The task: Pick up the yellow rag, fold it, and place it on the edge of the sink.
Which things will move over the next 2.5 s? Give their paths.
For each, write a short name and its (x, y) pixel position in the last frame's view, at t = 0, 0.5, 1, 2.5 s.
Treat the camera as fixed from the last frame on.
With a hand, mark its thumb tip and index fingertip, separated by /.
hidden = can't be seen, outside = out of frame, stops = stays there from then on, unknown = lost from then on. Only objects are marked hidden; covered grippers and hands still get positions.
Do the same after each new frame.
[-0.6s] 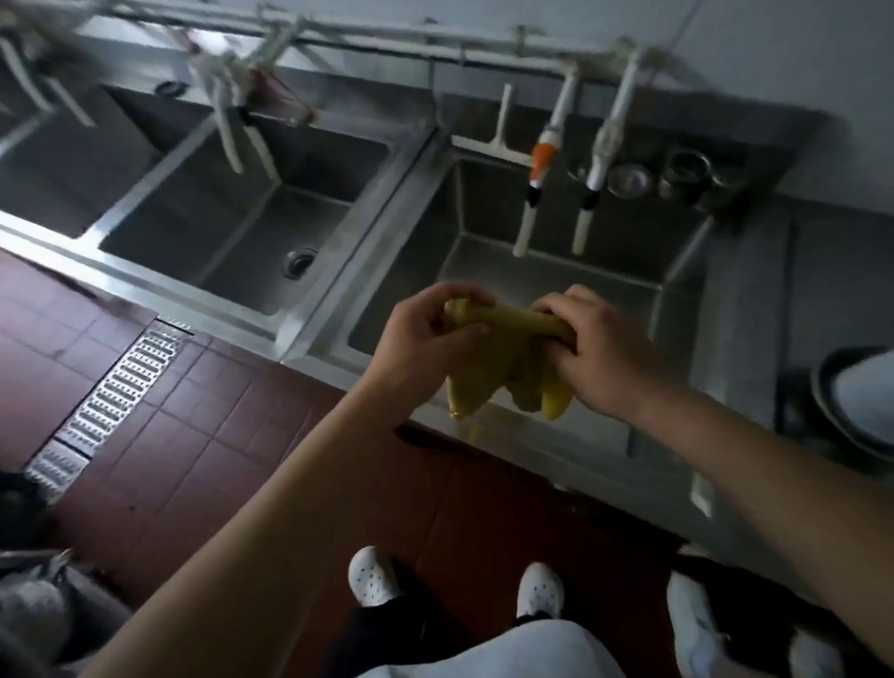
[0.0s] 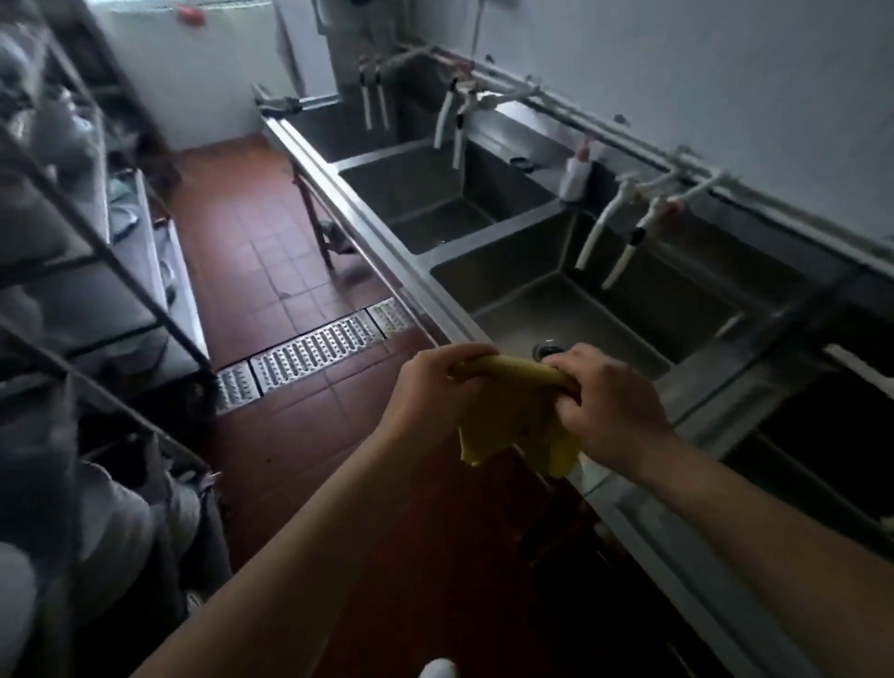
yellow rag: (517, 405) (378, 251) (289, 162) (304, 49)
left hand: (489, 381)/(507, 349) (360, 248)/(357, 220) (276, 152)/(273, 147) (289, 52)/(305, 46)
right hand: (561, 395)/(542, 373) (402, 244)/(388, 238) (306, 158)/(295, 157) (317, 63)/(317, 56)

